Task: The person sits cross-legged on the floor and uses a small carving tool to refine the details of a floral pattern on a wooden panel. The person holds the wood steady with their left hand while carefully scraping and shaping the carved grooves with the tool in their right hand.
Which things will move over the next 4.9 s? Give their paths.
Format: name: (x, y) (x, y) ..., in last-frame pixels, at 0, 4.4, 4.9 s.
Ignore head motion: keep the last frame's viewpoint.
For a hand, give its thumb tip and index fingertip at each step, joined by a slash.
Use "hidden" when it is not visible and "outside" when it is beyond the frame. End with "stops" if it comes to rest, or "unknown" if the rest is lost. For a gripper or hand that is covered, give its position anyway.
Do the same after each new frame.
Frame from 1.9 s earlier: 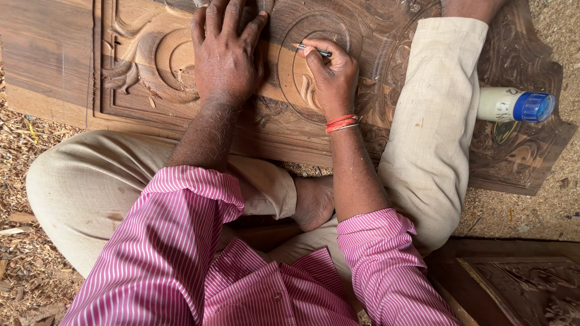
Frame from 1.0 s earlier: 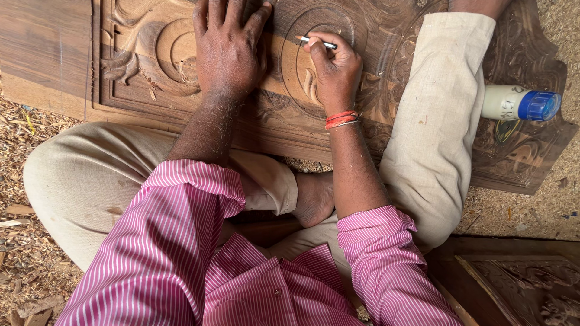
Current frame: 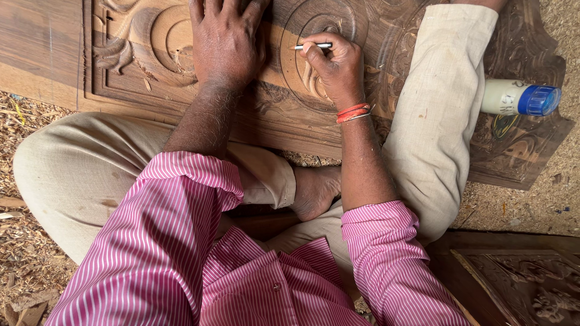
right hand: (307, 46)/(304, 42) (315, 60)/(311, 56) (314, 53)/(311, 52)

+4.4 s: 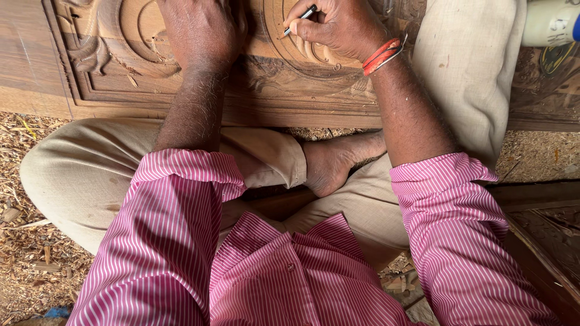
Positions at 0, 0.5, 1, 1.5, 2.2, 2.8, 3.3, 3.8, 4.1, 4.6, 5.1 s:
short black-and-white pencil: (298, 21) (297, 17) (296, 5) outside outside outside outside outside outside outside outside
right hand: (295, 27)/(291, 24) (292, 20)/(290, 19) (289, 8)/(286, 5) outside outside outside outside outside outside outside outside

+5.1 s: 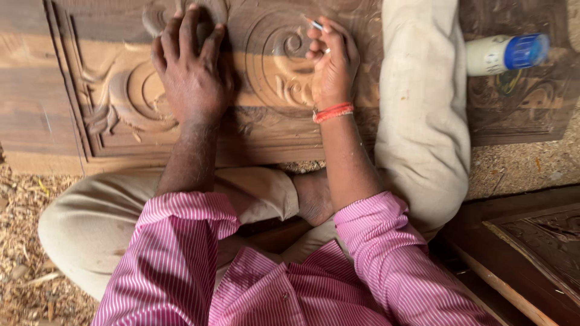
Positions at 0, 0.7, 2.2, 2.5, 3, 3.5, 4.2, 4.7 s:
short black-and-white pencil: (316, 25) outside hidden (328, 2) hidden hidden hidden hidden
right hand: (331, 30)/(326, 20) outside outside outside/(331, 1) outside/(333, 5) outside/(335, 8) outside/(331, 5) outside/(343, 8)

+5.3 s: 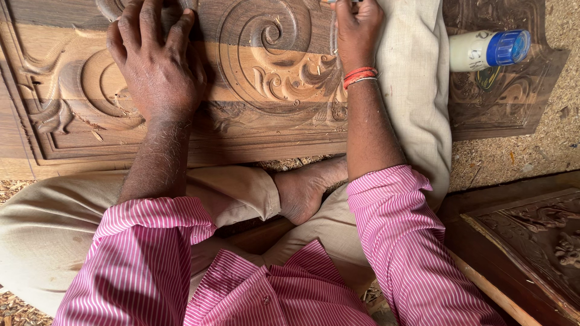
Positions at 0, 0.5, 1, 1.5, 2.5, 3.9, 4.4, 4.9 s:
short black-and-white pencil: (335, 2) (328, 5) (332, 8) (330, 16) (340, 13) (346, 15) (538, 62) hidden
white glue bottle with blue cap: (485, 50) (485, 50) (485, 50) (485, 50) (485, 50) (485, 50) (485, 50) (462, 42)
left hand: (186, 50)/(186, 17) (185, 50)/(187, 18) (183, 49)/(185, 18) (184, 50)/(184, 19) (183, 49)/(185, 18) (189, 42)/(187, 16) (182, 38)/(181, 13) (172, 38)/(176, 16)
right hand: outside/(335, 2) outside/(319, 2) (332, 2)/(327, 2) (329, 12)/(326, 7) (340, 9)/(335, 6) (347, 15)/(342, 9) (511, 34)/(564, 37) (444, 39)/(473, 35)

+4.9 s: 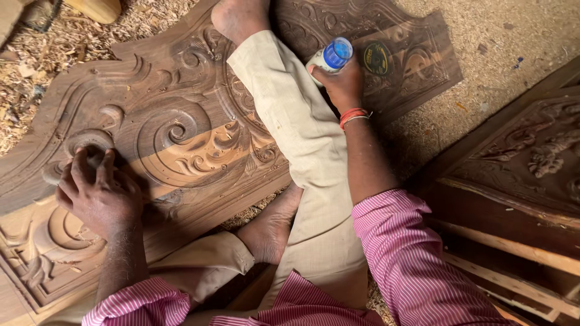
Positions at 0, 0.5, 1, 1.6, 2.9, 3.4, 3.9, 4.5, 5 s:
short black-and-white pencil: hidden hidden hidden (351, 119) (394, 215) (392, 215) (393, 206) (78, 196) (30, 202)
white glue bottle with blue cap: (329, 61) (385, 88) (381, 98) (388, 101) stops
left hand: (116, 176)/(113, 161) (114, 179)/(111, 160) (119, 176)/(111, 163) (119, 192)/(122, 179) (251, 256)/(252, 227) (249, 251)/(241, 231) (242, 246)/(235, 227) (231, 245)/(208, 213) (224, 235)/(191, 199)
right hand: (313, 67)/(332, 53) (375, 77)/(409, 73) (380, 85)/(404, 84) (340, 113)/(341, 106) (377, 215)/(389, 200) (375, 226)/(380, 206) (391, 210)/(382, 191) (77, 200)/(72, 198) (24, 208)/(28, 204)

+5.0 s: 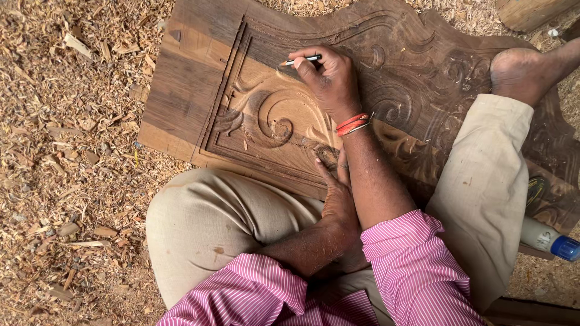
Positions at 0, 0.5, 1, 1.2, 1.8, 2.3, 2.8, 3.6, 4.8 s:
short black-and-white pencil: (301, 60) (304, 63) (318, 60) (313, 59) (302, 64) (304, 68) (313, 74) (323, 72) (293, 72)
right hand: (297, 61)/(295, 57) (300, 61)/(298, 60) (312, 58)/(312, 59) (309, 58)/(308, 57) (297, 62)/(296, 63) (299, 67)/(298, 69) (307, 72)/(307, 72) (319, 69)/(317, 70) (285, 68)/(291, 69)

